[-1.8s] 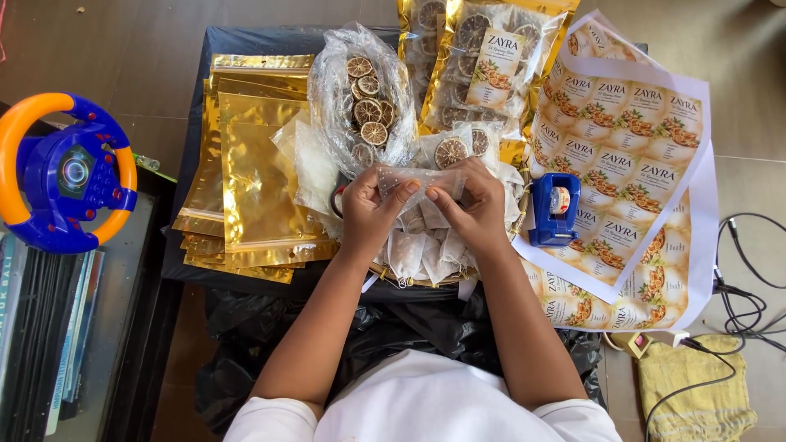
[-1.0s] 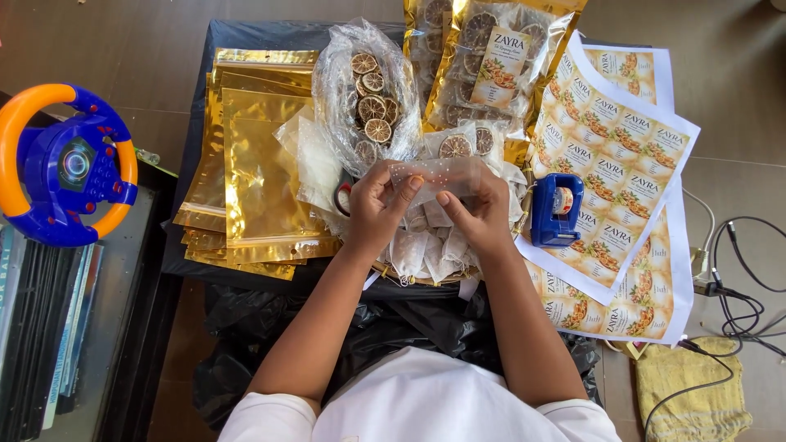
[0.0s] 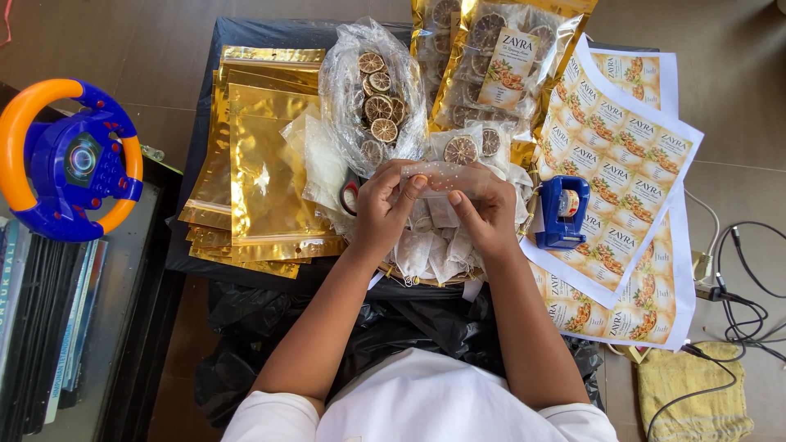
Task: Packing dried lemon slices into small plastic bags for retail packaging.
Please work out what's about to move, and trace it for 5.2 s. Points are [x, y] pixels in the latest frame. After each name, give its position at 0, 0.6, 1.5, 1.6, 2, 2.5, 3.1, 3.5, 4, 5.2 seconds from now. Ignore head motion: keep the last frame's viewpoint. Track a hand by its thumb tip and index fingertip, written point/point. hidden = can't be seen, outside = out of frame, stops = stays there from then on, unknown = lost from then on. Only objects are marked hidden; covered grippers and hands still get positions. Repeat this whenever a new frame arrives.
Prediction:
small clear dotted plastic bag: [437, 176] [436, 173] [426, 168] [426, 168] [437, 178] [437, 177] [447, 175] [416, 157] [401, 154] [410, 145]
left hand: [423, 175]/[426, 172] [410, 172]/[409, 184] [403, 171]/[405, 184] [401, 171]/[404, 183] [413, 173]/[415, 182] [409, 179]/[440, 191] [427, 189]/[419, 162] [398, 170]/[398, 178] [379, 168]/[381, 170] [397, 165]/[363, 126]
right hand: [448, 192]/[440, 195] [457, 184]/[449, 190] [478, 173]/[459, 181] [477, 176]/[460, 176] [443, 188]/[455, 186] [487, 205]/[446, 177] [452, 183]/[454, 184] [477, 167]/[468, 150] [423, 189]/[428, 173] [461, 172]/[488, 157]

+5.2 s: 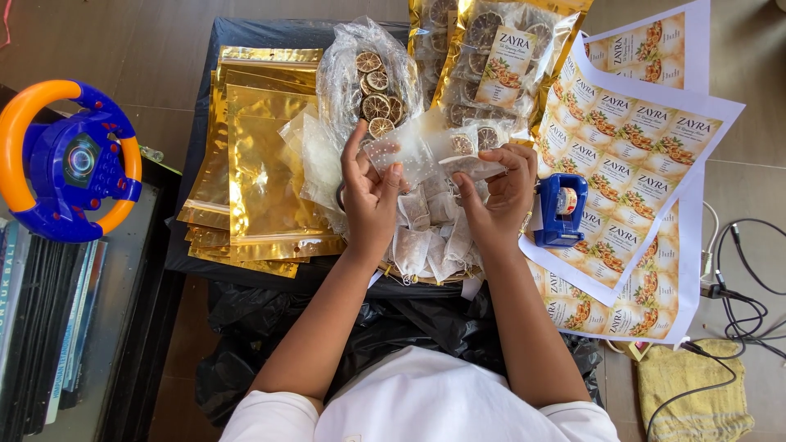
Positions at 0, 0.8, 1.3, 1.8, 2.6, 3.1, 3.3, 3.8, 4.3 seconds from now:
small clear dotted plastic bag: [408, 144] [427, 158] [427, 154] [427, 155] [429, 154] [433, 152] [424, 154] [426, 164] [434, 170]
white tea bag with string: [470, 166] [450, 178] [441, 183] [433, 190] [435, 177] [436, 180] [435, 180] [476, 171] [462, 164]
left hand: [395, 164]/[360, 125] [433, 183]/[432, 173] [433, 183]/[429, 173] [413, 177]/[415, 181] [433, 186]/[423, 177] [430, 184]/[426, 182] [423, 178]/[418, 178] [418, 180]/[391, 151] [418, 183]/[397, 146]
right hand: [459, 170]/[486, 155] [448, 189]/[478, 140] [436, 194]/[460, 147] [425, 203]/[444, 151] [430, 191]/[444, 163] [441, 194]/[450, 189] [436, 192]/[449, 189] [471, 178]/[497, 168] [462, 173]/[500, 153]

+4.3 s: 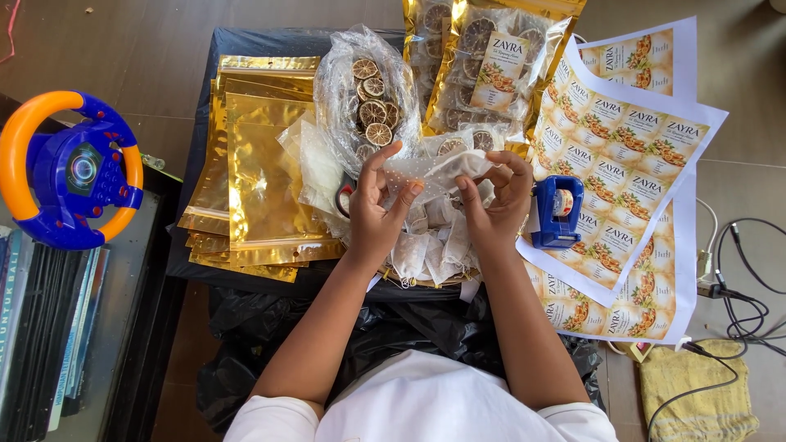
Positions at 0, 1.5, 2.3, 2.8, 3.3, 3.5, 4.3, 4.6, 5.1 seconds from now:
small clear dotted plastic bag: [430, 173] [424, 169] [441, 176] [448, 197] [408, 191] [401, 191] [397, 197] [399, 196] [401, 191]
white tea bag with string: [457, 167] [435, 165] [445, 176] [448, 197] [411, 191] [404, 190] [399, 196] [401, 196] [403, 191]
left hand: [414, 186]/[393, 150] [421, 187]/[399, 144] [386, 189]/[413, 151] [428, 204]/[416, 153] [403, 193]/[405, 171] [393, 191]/[398, 177] stops
right hand: [457, 176]/[494, 155] [431, 188]/[436, 184] [458, 187]/[464, 179] [454, 179]/[452, 180] [428, 136]/[422, 121] [389, 111]/[384, 97] [373, 89]/[369, 80] [391, 110]/[375, 89] [405, 102]/[395, 78]

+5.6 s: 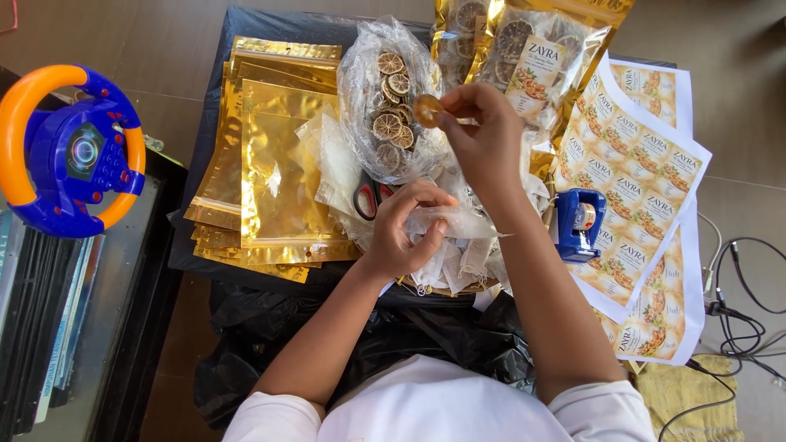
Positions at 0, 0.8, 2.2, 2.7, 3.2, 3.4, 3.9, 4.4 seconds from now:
small clear dotted plastic bag: [451, 222] [440, 206] [443, 181] [466, 188] stops
white tea bag with string: [454, 222] [442, 205] [438, 185] [462, 189] stops
dried lemon slice: [427, 110] hidden [464, 185] [481, 190] [475, 194] [472, 192] [467, 191] [465, 191]
left hand: [447, 219]/[452, 206] [427, 205]/[435, 197] [430, 190]/[418, 165] [461, 208]/[452, 170] [458, 204]/[450, 165] [454, 204]/[445, 165] stops
right hand: [439, 114]/[446, 103] [403, 130]/[391, 96] [486, 169]/[472, 168] [476, 191]/[484, 185] [477, 194]/[493, 189] [479, 194]/[486, 188] [483, 187]/[485, 184] [469, 191]/[483, 188]

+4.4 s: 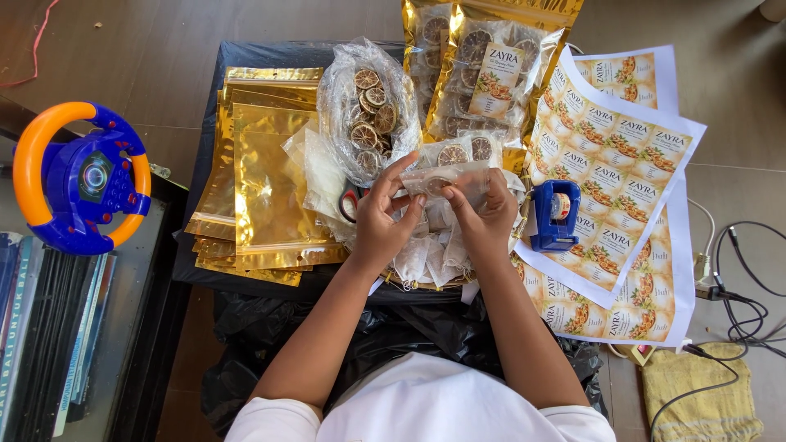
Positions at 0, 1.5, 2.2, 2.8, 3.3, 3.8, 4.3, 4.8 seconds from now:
small clear dotted plastic bag: [442, 180] [433, 193] [429, 202] [426, 205] stops
white tea bag with string: [437, 183] [430, 196] [426, 207] [425, 214] stops
dried lemon slice: [437, 185] [428, 200] [425, 210] [423, 215] [421, 217] stops
left hand: [426, 199]/[415, 157] [432, 203]/[416, 153] [434, 203]/[429, 184] [424, 193]/[423, 193] [424, 193]/[421, 193] [421, 194]/[417, 193] stops
right hand: [441, 185]/[455, 182] [436, 192]/[439, 197] [438, 194]/[445, 180] [435, 198]/[443, 170] [433, 198]/[441, 173] [433, 199]/[445, 173] [433, 199]/[453, 164] [440, 191]/[451, 189]

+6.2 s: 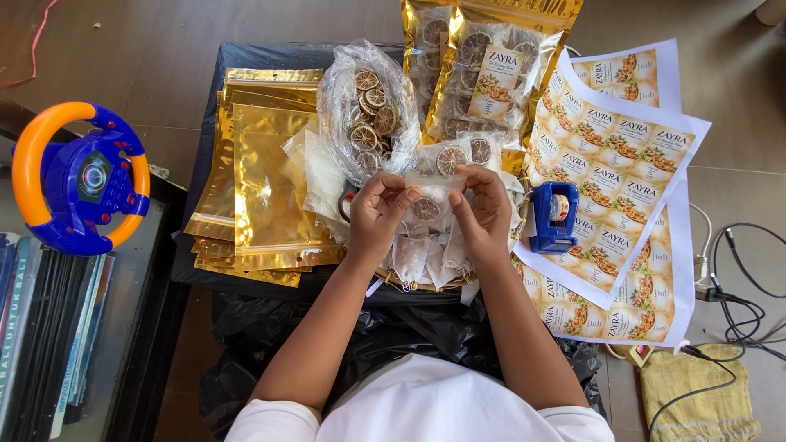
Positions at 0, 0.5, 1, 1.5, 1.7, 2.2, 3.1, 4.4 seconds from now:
left hand: [416, 192]/[409, 191] [431, 200]/[428, 191] [426, 191]/[427, 180] [428, 196]/[426, 186] [427, 197]/[425, 186] [427, 195]/[423, 188] [422, 194]/[418, 180] [405, 185]/[399, 172]
right hand: [450, 191]/[459, 169] [432, 203]/[436, 195] [444, 189]/[435, 185] [444, 191]/[432, 191] [441, 193]/[433, 188] [438, 194]/[434, 191] [433, 199]/[435, 196] [427, 201]/[433, 193]

